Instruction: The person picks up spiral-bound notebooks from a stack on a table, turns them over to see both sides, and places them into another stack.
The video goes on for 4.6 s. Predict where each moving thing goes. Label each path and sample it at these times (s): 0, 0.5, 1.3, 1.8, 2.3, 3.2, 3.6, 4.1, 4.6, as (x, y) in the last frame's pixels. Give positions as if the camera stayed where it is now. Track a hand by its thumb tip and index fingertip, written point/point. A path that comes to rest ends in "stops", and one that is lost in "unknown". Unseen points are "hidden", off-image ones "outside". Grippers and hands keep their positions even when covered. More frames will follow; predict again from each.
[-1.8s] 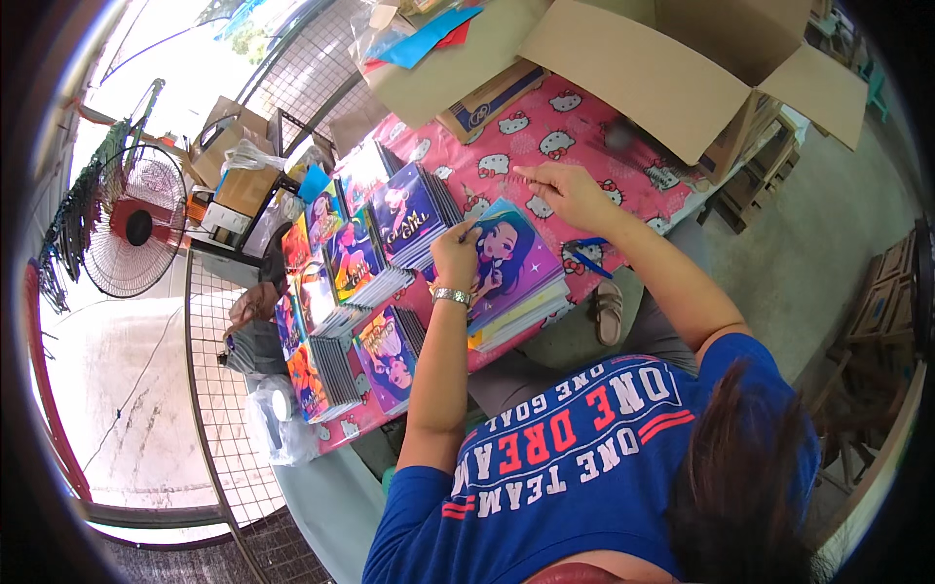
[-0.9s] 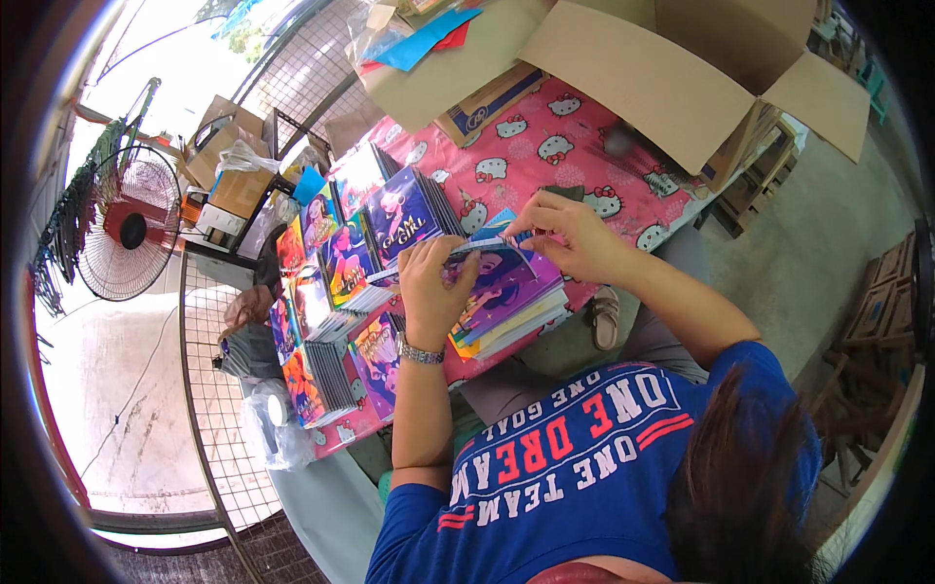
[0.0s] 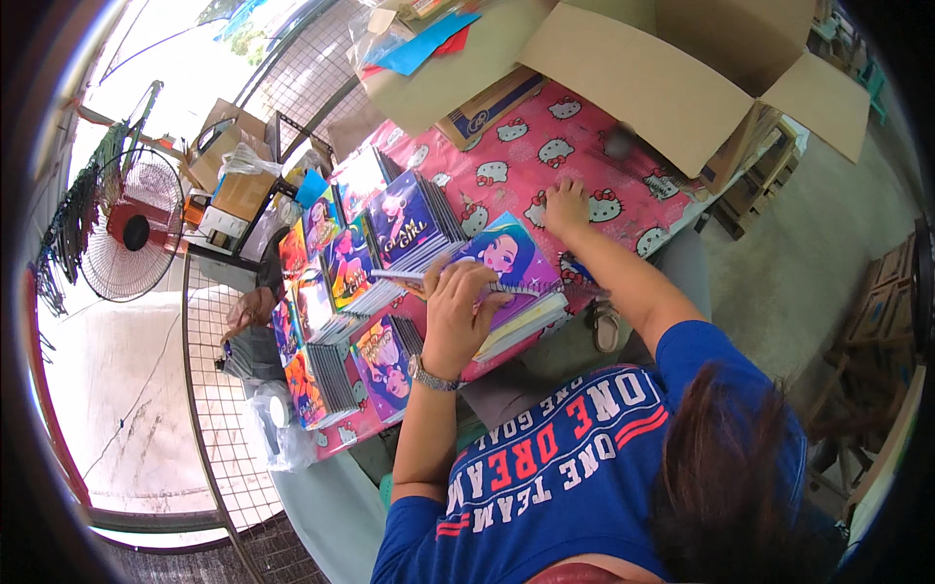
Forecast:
purple Glam Girl notebook: (450, 283) (461, 283) (456, 277) (467, 276) (466, 274) (466, 265) (458, 241) (471, 234) (443, 259)
blue-handled pliers: (574, 269) (574, 269) (574, 269) (574, 269) (574, 269) (574, 269) (574, 264) (463, 291) (469, 299)
dark green rubber pad: (562, 209) (510, 244) (473, 235) (472, 244) (457, 235) (458, 233) (568, 213) stops
black spiral coil: (546, 289) (545, 274) (525, 268) (530, 260) (506, 254) (470, 246) (452, 216) (461, 216) (427, 239)
left hand: (507, 298)/(494, 279) (505, 286)/(479, 271) (472, 279)/(444, 258) (474, 277)/(444, 261) (459, 275)/(432, 260) (422, 274)/(412, 266) (407, 270)/(407, 262) (428, 275)/(423, 260) (399, 309)/(393, 298)
right hand: (539, 211)/(558, 188) (520, 233)/(484, 242) (471, 246)/(474, 249) (465, 251)/(452, 249) (450, 252)/(440, 250) (453, 238)/(454, 237) (575, 271)/(582, 229) (481, 314)/(469, 263) (477, 309)/(466, 273)

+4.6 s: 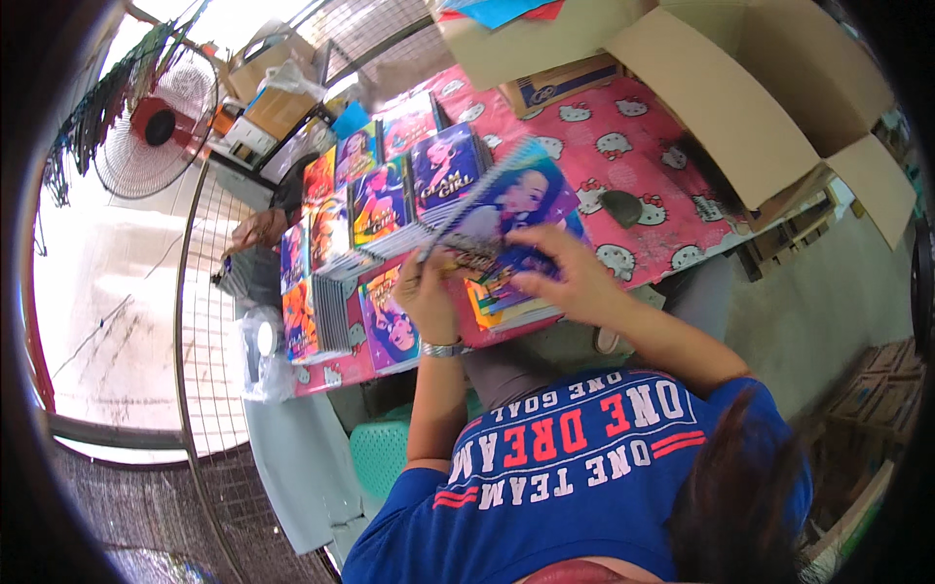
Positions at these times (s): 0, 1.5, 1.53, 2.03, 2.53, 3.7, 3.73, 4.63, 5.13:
purple Glam Girl notebook: (500, 216) (394, 312) stops
purple Glam Girl notebook: (520, 270) (520, 270) (520, 270) (535, 248) (529, 238) (528, 234) (529, 231) (516, 243) (510, 243)
blue-handled pliers: (526, 263) (621, 266) stops
dark green rubber pad: (621, 207) (621, 207) (621, 207) (621, 207) hidden (618, 198) (621, 203) (566, 229) (566, 226)
black spiral coil: (476, 193) (415, 315) (415, 315) hidden hidden hidden hidden hidden hidden
black spiral coil: hidden (678, 156) (678, 157) (632, 163) (601, 220) (598, 270) (600, 267) (586, 263) (582, 259)
left hand: (433, 256)/(429, 244) (371, 359)/(367, 364) (372, 359)/(368, 365) (524, 220)/(525, 205) (498, 234)/(505, 217) (543, 260)/(546, 244) (540, 262)/(541, 246) (542, 268)/(520, 239) (543, 267)/(513, 238)
right hand: (522, 276)/(518, 237) (682, 162)/(683, 153) (682, 160)/(682, 151) (618, 165)/(613, 155) (593, 225)/(579, 208) (622, 215)/(613, 196) (621, 221)/(614, 201) (573, 245)/(548, 237) (566, 226)/(538, 224)

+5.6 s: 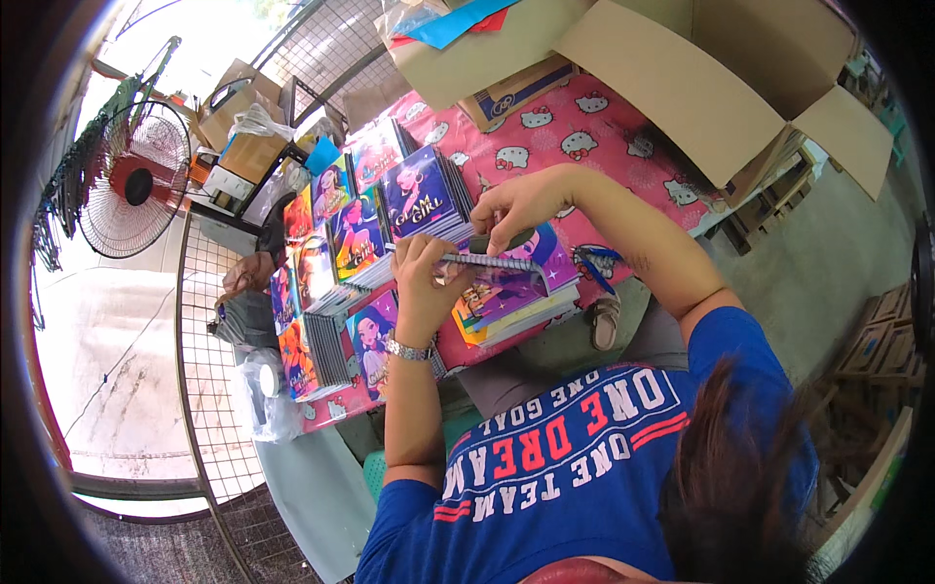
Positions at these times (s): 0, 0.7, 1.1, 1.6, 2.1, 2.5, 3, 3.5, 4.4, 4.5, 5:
purple Glam Girl notebook: (478, 270) (482, 280) (477, 275) (488, 271) (464, 228) (466, 224) (475, 223) (376, 336) (379, 348) stops
purple Glam Girl notebook: (510, 288) (510, 288) (510, 288) (510, 288) (510, 288) (510, 288) (510, 288) (510, 288) (510, 288) (510, 288) (500, 264)
blue-handled pliers: (595, 263) (595, 263) (595, 263) (595, 263) (595, 263) (577, 241) (463, 280) (585, 226) (594, 260) stops
dark green rubber pad: (511, 235) (484, 239) (450, 241) (458, 230) (579, 203) (591, 198) stops
black spiral coil: (538, 264) (532, 268) (504, 265) (508, 257) (454, 209) (459, 203) (466, 205) (384, 322) (406, 341) (412, 341) hidden
black spiral coil: hidden hidden hidden hidden hidden hidden hidden hidden (648, 138) (635, 135) (577, 191)
left hand: (475, 275)/(453, 253) (485, 277)/(458, 259) (436, 273)/(426, 253) (448, 268)/(436, 253) (428, 257)/(421, 245) (429, 252)/(420, 242) (431, 265)/(427, 251) (341, 293)/(341, 285) (375, 329)/(356, 316) (400, 283)/(385, 267) (473, 238)/(469, 226)
right hand: (490, 252)/(486, 248) (487, 253)/(474, 253) (445, 241)/(440, 247) (447, 239)/(439, 244) (576, 224)/(589, 185) (574, 262)/(574, 222) (469, 303)/(456, 263) (577, 250)/(574, 218) (648, 154)/(642, 138) (628, 145)/(620, 128) (565, 197)/(550, 181)

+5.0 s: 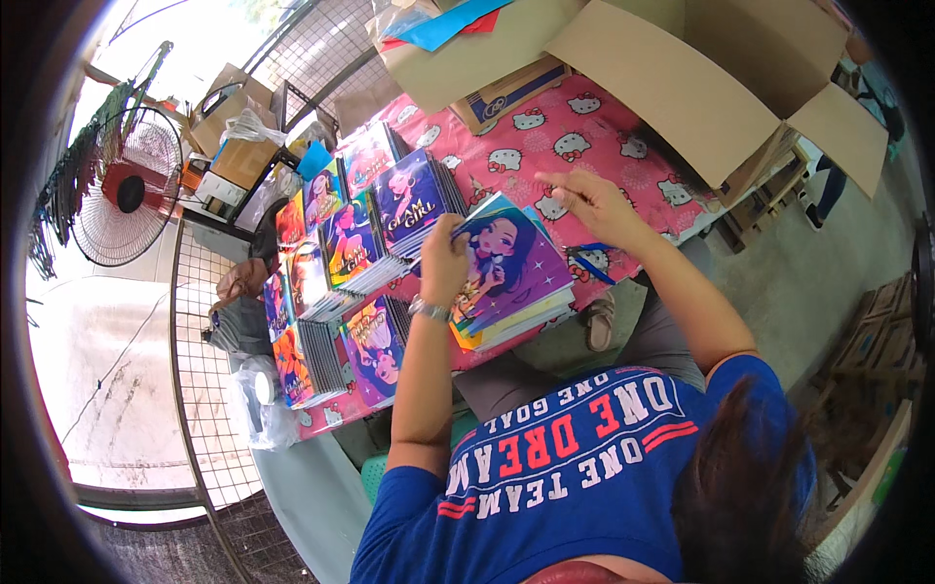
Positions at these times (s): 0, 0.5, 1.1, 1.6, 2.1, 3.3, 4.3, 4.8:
purple Glam Girl notebook: (500, 264) (500, 268) (484, 269) (500, 267) (502, 269) (490, 267) (494, 260) (505, 237)
dark green rubber pad: (586, 197) (586, 197) (586, 197) (572, 197) (536, 238) (496, 237) (471, 212) (577, 188)
black spiral coil: (573, 190) (560, 231) (568, 254) (566, 276) (559, 277) (545, 261) (521, 241) (494, 208)
left hand: (468, 239)/(464, 226) (479, 268)/(470, 252) (512, 263)/(511, 236) (512, 286)/(505, 271) (518, 285)/(493, 265) (495, 274)/(467, 248) (457, 255)/(442, 239) (444, 242)/(437, 231)
right hand: (561, 196)/(546, 179) (548, 240)/(533, 226) (544, 259)/(529, 231) (558, 192)/(571, 179) (541, 263)/(511, 256) (499, 246)/(476, 242) (461, 225)/(454, 227) (559, 200)/(564, 173)

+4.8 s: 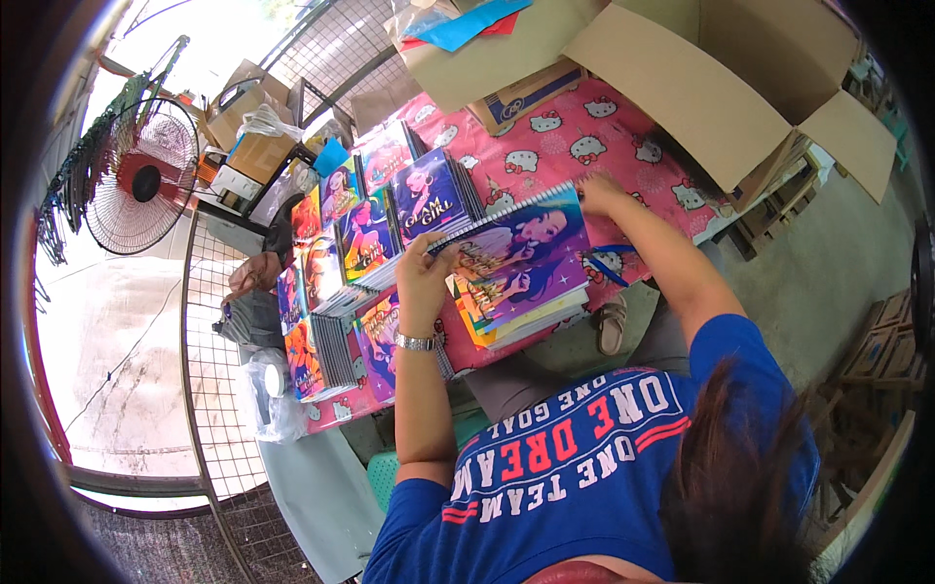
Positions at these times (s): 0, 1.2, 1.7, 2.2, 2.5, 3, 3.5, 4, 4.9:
purple Glam Girl notebook: (511, 242) (447, 258) (381, 357) stops
purple Glam Girl notebook: (522, 288) (522, 288) (522, 288) (522, 288) (511, 271) (485, 270) (486, 271) (474, 268) (478, 273)
blue-handled pliers: (606, 261) (508, 283) (595, 264) stops
dark green rubber pad: (584, 194) (585, 205) (585, 205) (585, 205) (585, 205) (585, 205) (585, 205) (585, 205) (543, 238)
black spiral coil: (503, 215) (427, 241) (410, 347) (409, 346) (408, 346) hidden hidden hidden hidden
black spiral coil: hidden hidden hidden (642, 141) (614, 148) (562, 226) (568, 246) (568, 263) (565, 267)
left hand: (453, 248)/(447, 237) (399, 311)/(391, 302) (372, 402)/(365, 398) (428, 292)/(422, 279) (506, 242)/(503, 229) (472, 265)/(468, 251) (485, 270)/(475, 258) (518, 270)/(515, 250) (520, 283)/(497, 268)
right hand: (567, 206)/(572, 179) (507, 300)/(494, 264) (604, 188)/(610, 180) (638, 146)/(633, 130) (599, 149)/(597, 144) (553, 237)/(535, 217) (550, 254)/(536, 239) (543, 261)/(526, 232) (550, 239)/(505, 238)

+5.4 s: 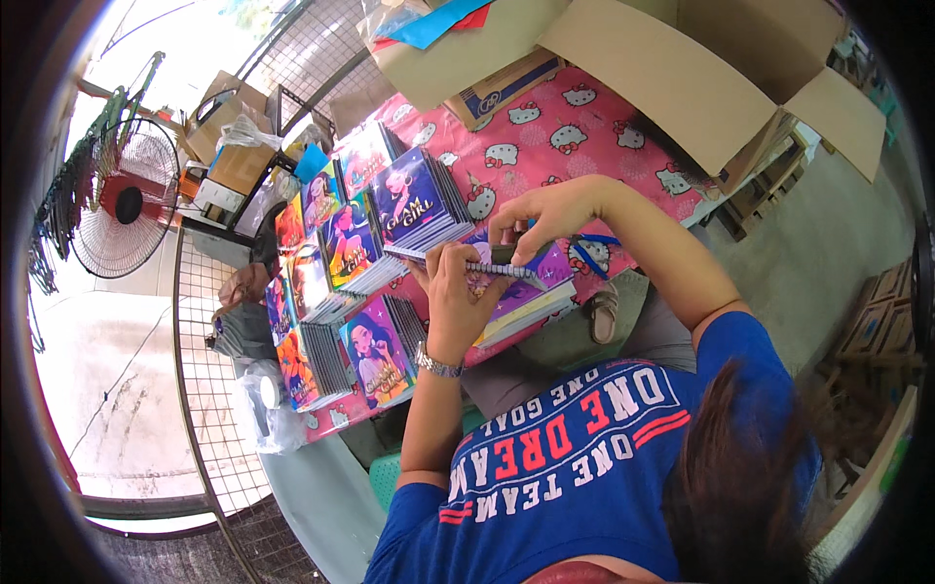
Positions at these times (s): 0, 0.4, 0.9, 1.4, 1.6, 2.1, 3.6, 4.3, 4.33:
purple Glam Girl notebook: (465, 270) (469, 270) (477, 268) (485, 273) (483, 274) (487, 276) (486, 222) (381, 358) (380, 356)
blue-handled pliers: (590, 251) (590, 251) (590, 251) (590, 251) (590, 251) (590, 251) (473, 290) (581, 251) (589, 252)
dark green rubber pad: (507, 250) (495, 244) (495, 242) (490, 241) (486, 236) (447, 248) (572, 192) stops
black spiral coil: (545, 272) (540, 266) (546, 256) (538, 260) (529, 258) (506, 262) (465, 213) (403, 348) (404, 346)
left hand: (511, 282)/(476, 260) (485, 278)/(454, 257) (497, 275)/(467, 256) (479, 280)/(458, 258) (466, 281)/(448, 261) (443, 278)/(430, 267) (438, 276)/(431, 257) (372, 319)/(364, 306) (376, 323)/(363, 307)
right hand: (520, 263)/(491, 254) (498, 242)/(470, 238) (493, 254)/(482, 249) (489, 240)/(463, 241) (471, 247)/(458, 249) (447, 255)/(436, 258) (496, 316)/(471, 272) (596, 252)/(584, 225) (598, 240)/(588, 214)

